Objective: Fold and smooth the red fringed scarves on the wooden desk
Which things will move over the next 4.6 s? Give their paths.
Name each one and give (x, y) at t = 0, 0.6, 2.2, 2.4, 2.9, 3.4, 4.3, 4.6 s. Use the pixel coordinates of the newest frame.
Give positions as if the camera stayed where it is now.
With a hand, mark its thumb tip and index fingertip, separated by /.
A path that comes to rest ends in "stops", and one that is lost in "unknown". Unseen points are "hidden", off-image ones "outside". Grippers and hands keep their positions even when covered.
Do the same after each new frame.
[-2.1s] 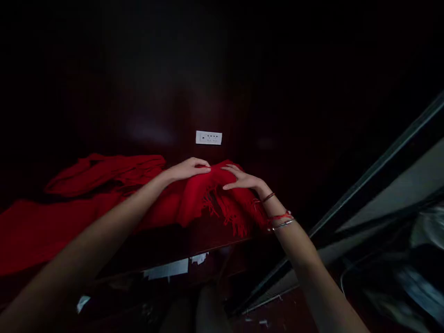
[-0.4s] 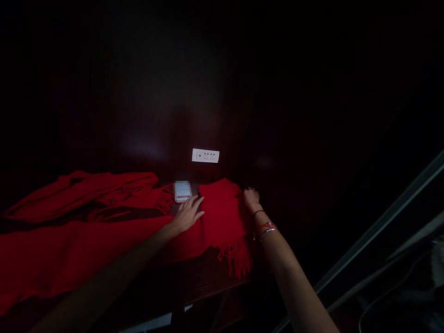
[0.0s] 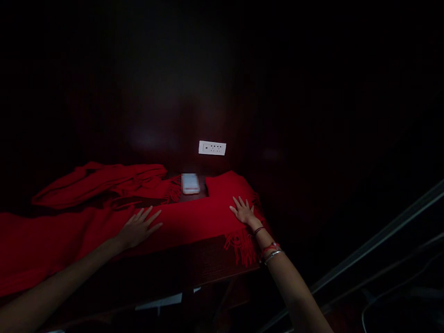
long red fringed scarf: (118, 231) (122, 232) (126, 229) (126, 228) (127, 229) (129, 230) (130, 229) (125, 231)
left hand: (153, 229)/(161, 224) (183, 223)/(184, 210) (185, 228)/(188, 215) stops
right hand: (229, 207)/(233, 198) (253, 207)/(252, 205) (242, 197)/(243, 194) (242, 196)/(243, 194) (254, 187)/(249, 182) (256, 219)/(258, 214) (258, 206)/(259, 204) (251, 212)/(256, 211)

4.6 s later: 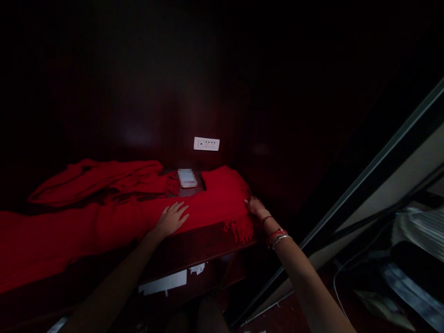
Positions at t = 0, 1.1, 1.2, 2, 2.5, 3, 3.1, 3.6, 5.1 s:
long red fringed scarf: (132, 222) (142, 220) (142, 219) (158, 215) (157, 216) (161, 220) (154, 219) (160, 216) (155, 216)
right hand: (245, 199)/(249, 198) (182, 216)/(182, 208) (182, 216)/(182, 207) (185, 215)/(183, 209) (181, 204)/(178, 204) (179, 212)/(185, 200) (172, 222)/(180, 195) (204, 184)/(202, 176) unknown

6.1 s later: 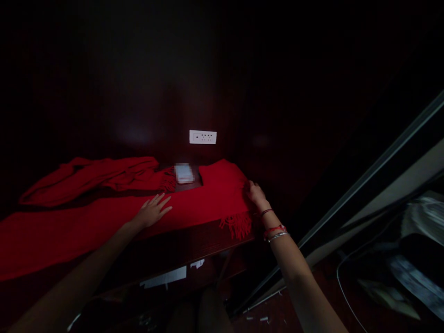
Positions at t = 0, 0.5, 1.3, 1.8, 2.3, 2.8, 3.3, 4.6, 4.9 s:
long red fringed scarf: (132, 217) (137, 216) (153, 209) (152, 209) (148, 210) (155, 210) (159, 209) (147, 213) (148, 211)
left hand: (170, 209)/(170, 198) (206, 193)/(206, 189) (208, 190)/(205, 186) (204, 180)/(205, 181) (202, 183)/(201, 182) (228, 185)/(228, 182) (225, 179)/(225, 180) (202, 208)/(201, 195) (201, 210)/(201, 198)
right hand: (249, 191)/(248, 183) (256, 207)/(258, 202) (256, 204)/(257, 195) (249, 202)/(243, 197) (254, 203)/(249, 199) (255, 200)/(252, 193) (256, 202)/(253, 194) (243, 179)/(241, 179) (249, 179)/(246, 173)

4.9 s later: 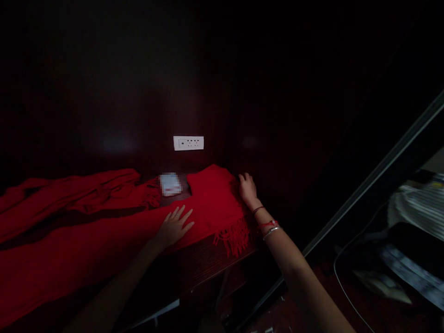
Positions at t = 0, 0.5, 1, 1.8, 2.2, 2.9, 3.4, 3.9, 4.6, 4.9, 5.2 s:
long red fringed scarf: (125, 237) (113, 242) (112, 244) (115, 246) (124, 241) (124, 243) (119, 242) stops
left hand: (192, 224)/(191, 211) (192, 233)/(193, 218) (177, 231)/(189, 224) (196, 237)/(199, 221) (195, 238)/(193, 219) (196, 238)/(192, 219) (196, 240)/(192, 219) (152, 236)/(155, 217) (153, 244)/(157, 223) (146, 253)/(154, 230) unknown
right hand: (241, 184)/(238, 178) (227, 214)/(224, 205) (226, 222)/(221, 217) (224, 222)/(220, 216) (217, 208)/(217, 196) (235, 189)/(234, 187) (232, 190)/(234, 188) (173, 218)/(172, 207) (170, 230)/(172, 216) (172, 232)/(171, 218) (163, 238)/(160, 219)

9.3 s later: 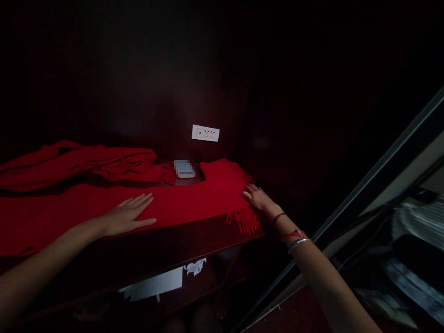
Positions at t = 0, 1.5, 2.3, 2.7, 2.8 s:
left hand: (153, 220)/(152, 198) (227, 203)/(225, 194) (171, 217)/(175, 201) (158, 215)/(161, 200) (155, 217)/(159, 201)
right hand: (243, 194)/(245, 189) (255, 183)/(252, 183) (201, 214)/(196, 204) (184, 216)/(181, 204) (188, 216)/(184, 204)

